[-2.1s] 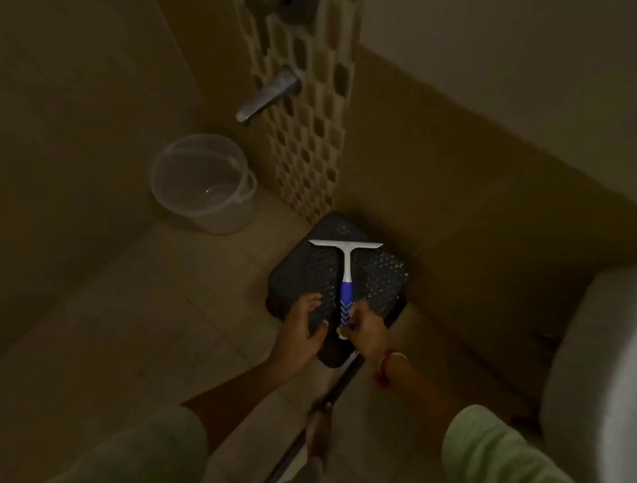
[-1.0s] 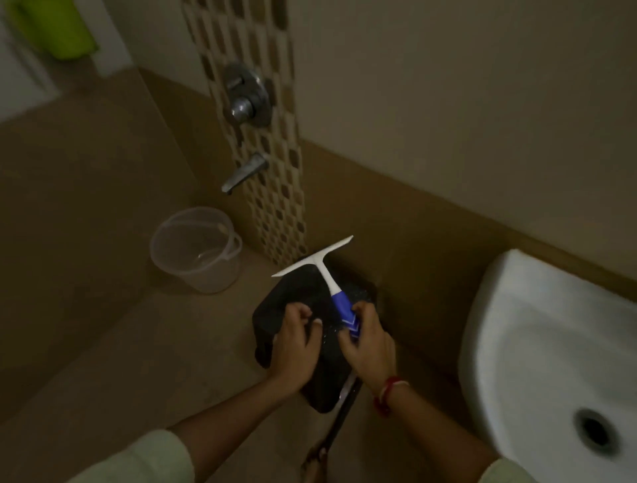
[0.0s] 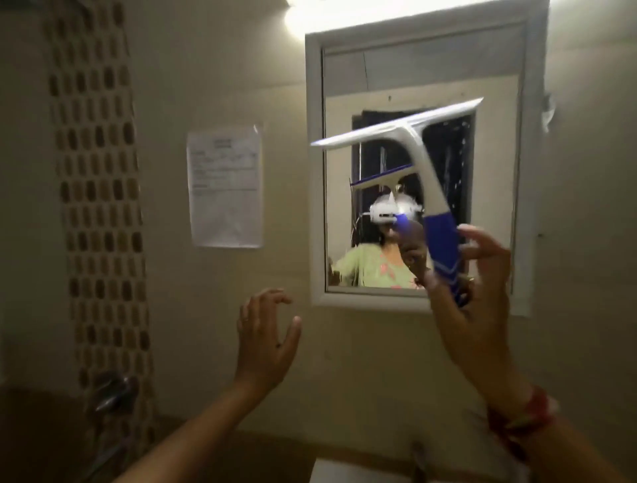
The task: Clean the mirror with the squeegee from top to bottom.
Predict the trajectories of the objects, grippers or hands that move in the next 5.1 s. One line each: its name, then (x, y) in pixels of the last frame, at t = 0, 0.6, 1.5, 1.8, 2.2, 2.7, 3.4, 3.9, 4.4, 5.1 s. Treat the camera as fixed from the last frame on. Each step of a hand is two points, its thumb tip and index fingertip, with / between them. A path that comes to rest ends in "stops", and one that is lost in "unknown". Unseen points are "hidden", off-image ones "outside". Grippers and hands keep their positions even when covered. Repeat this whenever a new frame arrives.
white squeegee with blue handle: (431, 194) (408, 105) (386, 89) (394, 117) (394, 131) (397, 160) (393, 154) (391, 172) (388, 169) (387, 218)
left hand: (295, 316)/(289, 302) (322, 171)/(312, 147) (315, 162)/(309, 136) (316, 163)/(310, 139) (316, 176)/(311, 151) (313, 176)/(300, 158) (316, 174)/(309, 166) (314, 175)/(312, 171) (313, 175)/(315, 179) (315, 175)/(319, 181)
right hand: (425, 272)/(455, 234) (391, 156)/(404, 126) (360, 137)/(379, 103) (371, 166)/(386, 133) (371, 178)/(387, 149) (373, 203)/(392, 176) (376, 198)/(383, 172) (376, 216)/(379, 191) (373, 212)/(376, 188) (367, 260)/(368, 266)

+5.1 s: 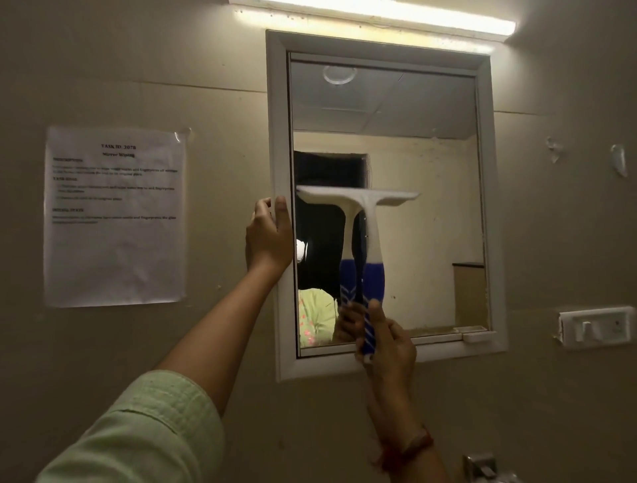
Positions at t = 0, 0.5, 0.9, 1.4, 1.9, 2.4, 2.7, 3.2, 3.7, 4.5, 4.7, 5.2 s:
white squeegee with blue handle: (373, 252) (374, 247) (375, 230) (377, 256) (373, 269) (372, 264) (371, 332) (367, 348) (370, 352) (368, 344) (369, 385) (370, 394)
left hand: (280, 197)/(277, 207) (278, 197)/(275, 207) (279, 198)/(274, 207) (277, 200)/(276, 218) (275, 225)/(277, 248) stops
right hand: (372, 307)/(362, 315) (369, 299)/(358, 310) (374, 284)/(361, 297) (378, 312)/(360, 323) (370, 326)/(355, 335) (371, 321)/(357, 330) (368, 391)/(355, 399) (361, 405)/(349, 411) (367, 411)/(353, 417) (363, 400)/(352, 407) (360, 443)/(351, 450) (364, 453)/(349, 467)

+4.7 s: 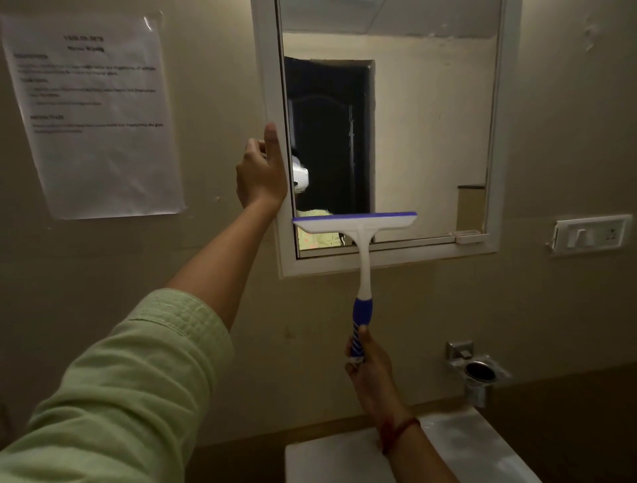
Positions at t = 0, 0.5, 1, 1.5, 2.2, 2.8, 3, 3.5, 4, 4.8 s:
white squeegee with blue handle: (364, 282) (364, 289) (364, 299) (366, 303) (439, 131) outside outside (430, 5) (435, 20) (443, 33)
right hand: (354, 325)/(347, 333) (358, 333)/(345, 345) (355, 341)/(345, 358) (359, 345)/(350, 364) (432, 203)/(411, 230) (450, 54)/(427, 91) (444, 39)/(421, 79) (425, 71)/(394, 120) (426, 85)/(404, 129) (441, 93)/(419, 127)

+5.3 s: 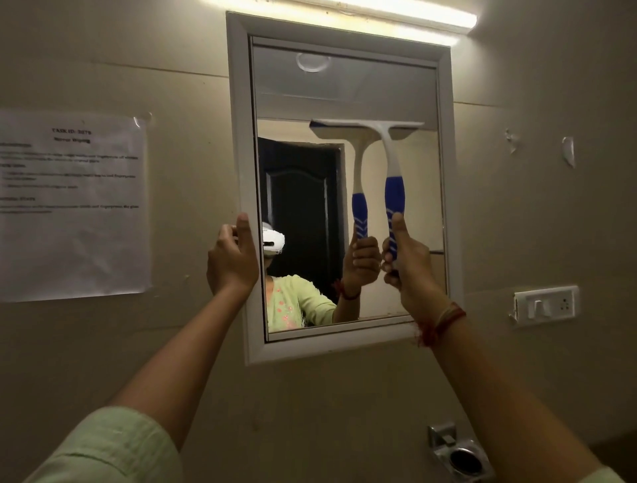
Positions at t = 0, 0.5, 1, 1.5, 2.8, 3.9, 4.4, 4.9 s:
white squeegee with blue handle: (393, 168) (393, 184) (397, 207) (398, 224) (397, 276) (392, 321) (398, 315) (392, 319)
right hand: (397, 214)/(382, 242) (396, 230)/(381, 257) (401, 252)/(382, 282) (402, 272)/(385, 300) (400, 330)/(385, 349) (392, 374)/(379, 385) (401, 369)/(382, 392) (391, 374)/(375, 393)

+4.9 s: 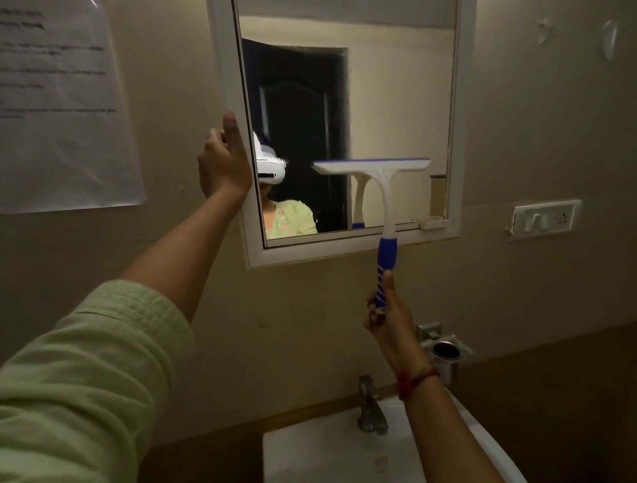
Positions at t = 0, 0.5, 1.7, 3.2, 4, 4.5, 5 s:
white squeegee with blue handle: (388, 225) (384, 226) (395, 278) (397, 210) outside outside outside
right hand: (384, 273)/(368, 292) (384, 277)/(367, 297) (390, 322)/(376, 338) (403, 269)/(382, 282) (457, 15)/(430, 55) (441, 9)/(418, 51) (435, 33)/(413, 74)

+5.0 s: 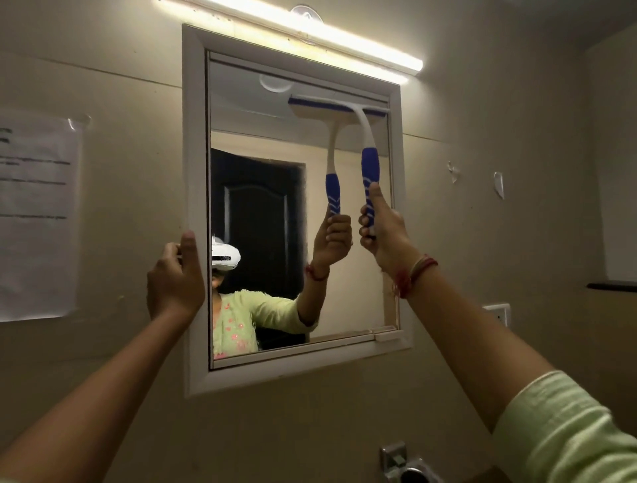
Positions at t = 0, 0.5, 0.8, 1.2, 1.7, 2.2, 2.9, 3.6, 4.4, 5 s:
white squeegee with blue handle: (368, 141) (373, 161) (373, 204) (372, 200) (375, 209) (372, 236) (373, 239) (373, 247) (373, 307) (372, 323)
right hand: (374, 182)/(360, 209) (376, 205)/(363, 229) (375, 247)/(362, 272) (374, 243)/(360, 266) (378, 253)/(364, 277) (374, 281)/(360, 308) (374, 282)/(362, 309) (374, 295)/(361, 318) (372, 362)/(358, 382) (371, 378)/(357, 389)

